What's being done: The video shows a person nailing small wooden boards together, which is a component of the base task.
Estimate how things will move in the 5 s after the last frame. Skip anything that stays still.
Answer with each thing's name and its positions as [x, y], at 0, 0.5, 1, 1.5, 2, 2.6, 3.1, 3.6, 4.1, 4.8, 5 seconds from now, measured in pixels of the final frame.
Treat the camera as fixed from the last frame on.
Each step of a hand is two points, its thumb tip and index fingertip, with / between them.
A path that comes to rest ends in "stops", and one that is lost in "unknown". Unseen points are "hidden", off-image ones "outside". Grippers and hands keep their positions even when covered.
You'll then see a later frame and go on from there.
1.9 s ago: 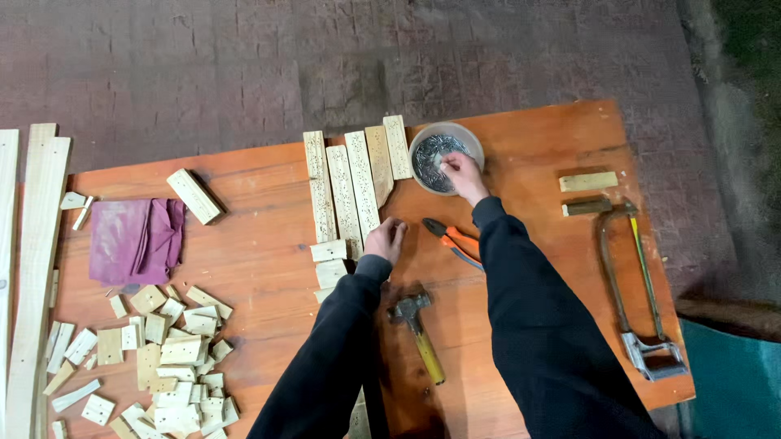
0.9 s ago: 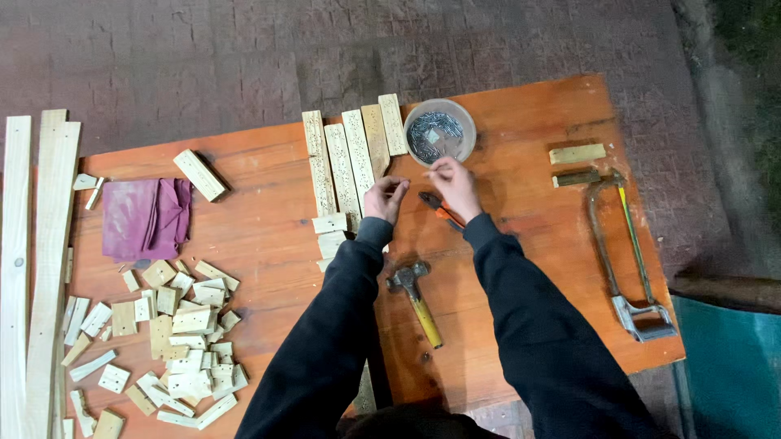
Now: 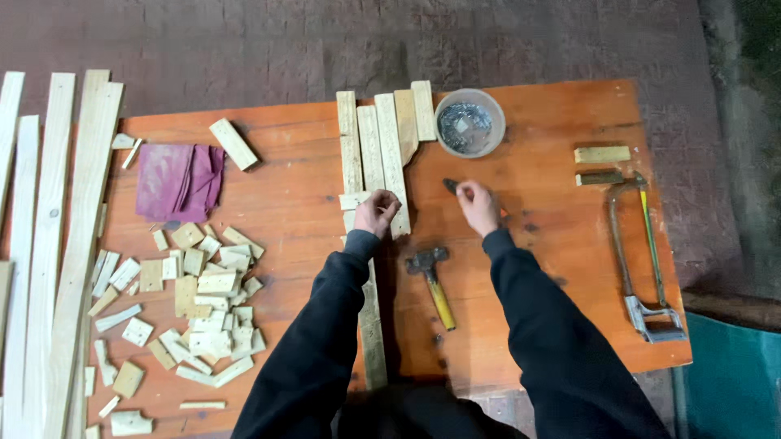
hammer with yellow handle: [434, 285] [437, 283] [441, 280] [412, 274] [389, 257] [384, 260] [392, 259] [384, 256] [387, 252] [418, 283] [426, 292]
small metal nail: [393, 206] [357, 235] hidden hidden hidden hidden hidden hidden hidden hidden hidden
left hand: [400, 204]/[397, 201] [358, 235]/[359, 231] [363, 244]/[363, 241] [362, 240]/[361, 240] [363, 241]/[361, 238] [364, 240]/[363, 237] [356, 251]/[343, 238] [362, 249]/[353, 238] [364, 247]/[356, 236] [363, 249]/[353, 240] [359, 254]/[346, 242]
right hand: [458, 191]/[459, 189] [425, 271]/[440, 270] [428, 279]/[441, 270] [399, 267]/[401, 265] [375, 245]/[382, 260] [368, 251]/[376, 259] [382, 249]/[386, 259] [370, 245]/[381, 247] [376, 244]/[388, 248] [402, 276]/[417, 271] [412, 285]/[426, 278]

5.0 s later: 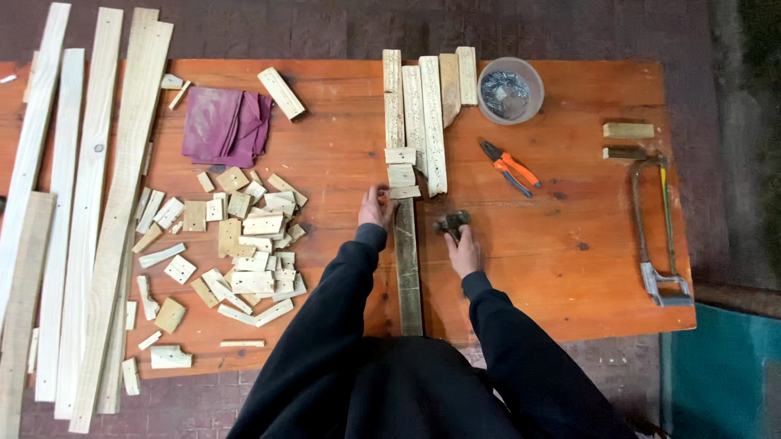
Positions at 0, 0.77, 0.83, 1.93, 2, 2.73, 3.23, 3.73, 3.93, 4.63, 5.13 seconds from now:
small rectangular wooden block: hidden hidden hidden [274, 204] [273, 205] [286, 199] [374, 213] [391, 205] stops
left hand: [397, 204]/[386, 190] [389, 245]/[388, 244] [389, 245]/[387, 244] [269, 219]/[258, 201] [270, 219]/[259, 199] [285, 214]/[271, 190] [371, 228]/[360, 205] [391, 222]/[378, 202] [390, 219]/[377, 199] [385, 226]/[376, 210] [412, 219]/[412, 211]
right hand: [447, 234]/[459, 230] [444, 243]/[454, 232] [444, 242]/[455, 230] [301, 219]/[303, 206] [296, 219]/[299, 205] [295, 217]/[304, 195] [383, 231]/[390, 210] [402, 219]/[406, 199] [402, 222]/[407, 200] [417, 235]/[419, 220] [433, 222]/[431, 214]

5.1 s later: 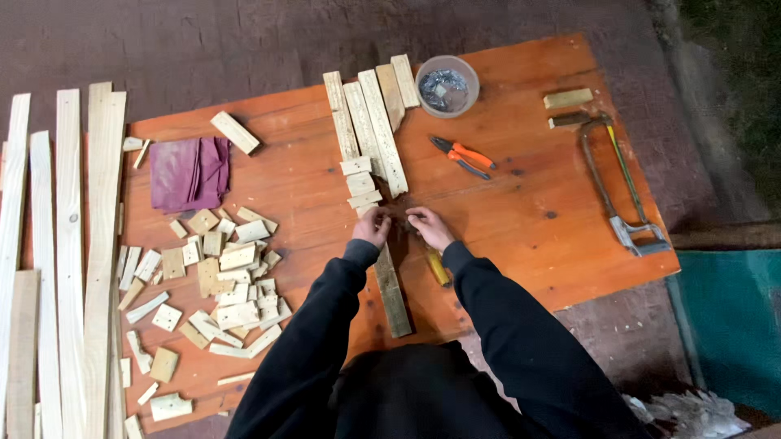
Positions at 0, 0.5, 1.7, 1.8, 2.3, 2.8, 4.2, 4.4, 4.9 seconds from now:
small metal nail: hidden hidden hidden hidden hidden hidden [442, 82] [434, 112] [393, 167]
left hand: [389, 218]/[389, 212] [417, 161]/[418, 159] [429, 127]/[430, 126] [427, 129]/[429, 127] [424, 133]/[426, 131] [423, 136]/[425, 135] [423, 129]/[427, 126] [423, 121]/[424, 123] [394, 166]/[393, 159]
right hand: [409, 217]/[407, 210] [449, 151]/[448, 148] [445, 85]/[440, 82] [443, 86]/[439, 82] [439, 83]/[436, 80] [441, 85]/[440, 84] [444, 80]/[441, 80] [434, 109]/[430, 109] [394, 167]/[391, 166]

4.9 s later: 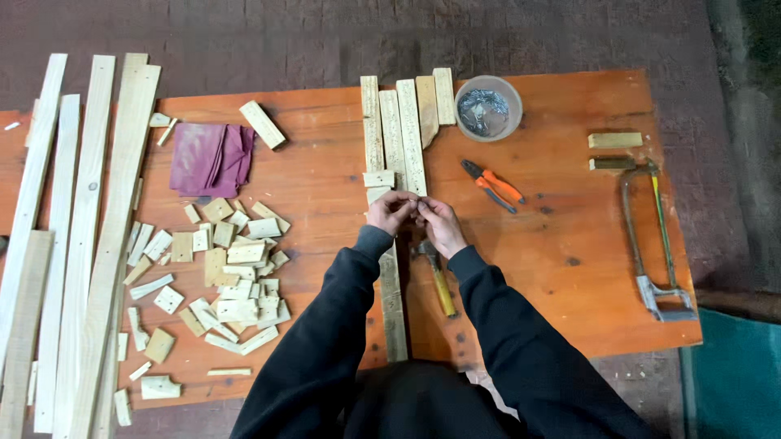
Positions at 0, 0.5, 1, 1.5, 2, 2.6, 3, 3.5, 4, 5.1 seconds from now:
small metal nail: [415, 201] [423, 207] [456, 165] hidden hidden hidden hidden hidden hidden hidden
left hand: [416, 201]/[416, 193] [423, 208]/[425, 204] [453, 164]/[456, 168] [454, 153]/[458, 157] [449, 158]/[452, 161] [450, 158]/[452, 163] [449, 158]/[450, 165] [447, 158]/[446, 167] [448, 162]/[446, 170] [439, 206]/[436, 204]
right hand: [416, 201]/[413, 199] [431, 208]/[432, 204] [486, 129]/[486, 126] [478, 124]/[479, 121] [472, 122]/[468, 113] [470, 120]/[470, 118] [465, 121]/[468, 122] [473, 120]/[474, 125] [472, 117]/[476, 121] [442, 209]/[439, 203]

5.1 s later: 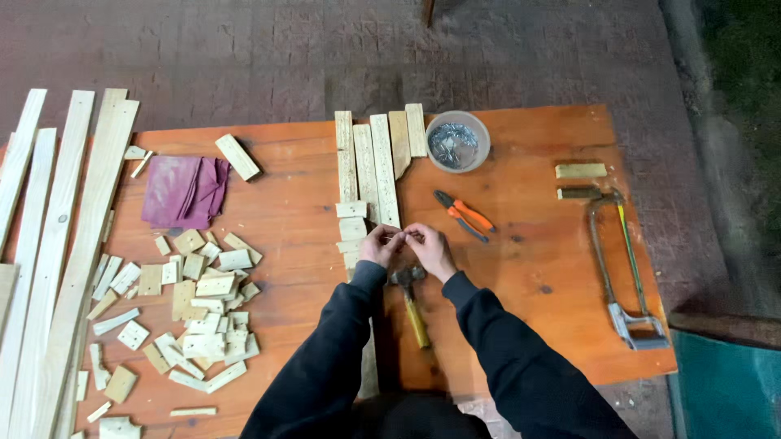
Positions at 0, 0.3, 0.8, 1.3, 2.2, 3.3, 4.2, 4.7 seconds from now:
hammer with yellow handle: [412, 305] [412, 305] [410, 299] [412, 299] [411, 298] [383, 274] stops
small metal nail: [403, 234] [366, 260] [348, 260] [355, 256] [356, 255] [357, 257] [353, 259] hidden
left hand: [404, 234]/[401, 232] [365, 257]/[364, 257] [347, 263]/[345, 259] [357, 257]/[357, 255] [353, 257]/[354, 257] [357, 257]/[356, 257] [353, 260]/[351, 255] [356, 266]/[349, 258]
right hand: [406, 237]/[404, 231] [373, 268]/[371, 261] [395, 291]/[396, 287] [399, 299]/[408, 290] [398, 299]/[410, 287] [367, 260]/[367, 257] stops

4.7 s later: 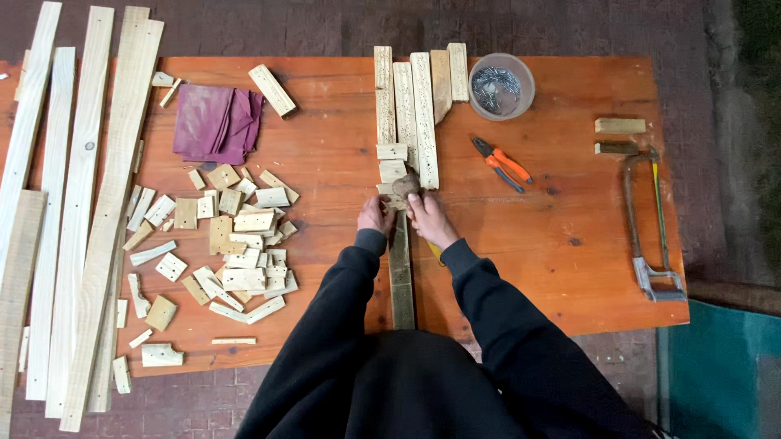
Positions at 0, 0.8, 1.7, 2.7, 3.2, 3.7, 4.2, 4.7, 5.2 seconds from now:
hammer with yellow handle: [420, 213] [416, 215] [445, 239] [422, 212] [434, 226] [442, 253] [437, 259] [433, 263] [428, 263]
left hand: [393, 209]/[387, 200] [390, 207]/[385, 199] [392, 210]/[389, 200] [390, 215]/[382, 195] [390, 217]/[379, 195] [381, 243]/[378, 241] [377, 258]/[375, 257] [331, 242]/[329, 240] [249, 214]/[245, 204]
right hand: [412, 193]/[409, 201] [412, 196]/[413, 209] [433, 230]/[447, 224] [417, 197]/[412, 209] [428, 210]/[427, 223] [436, 248]/[447, 238] [428, 257]/[443, 240] [421, 235]/[427, 226] [298, 221]/[304, 209]

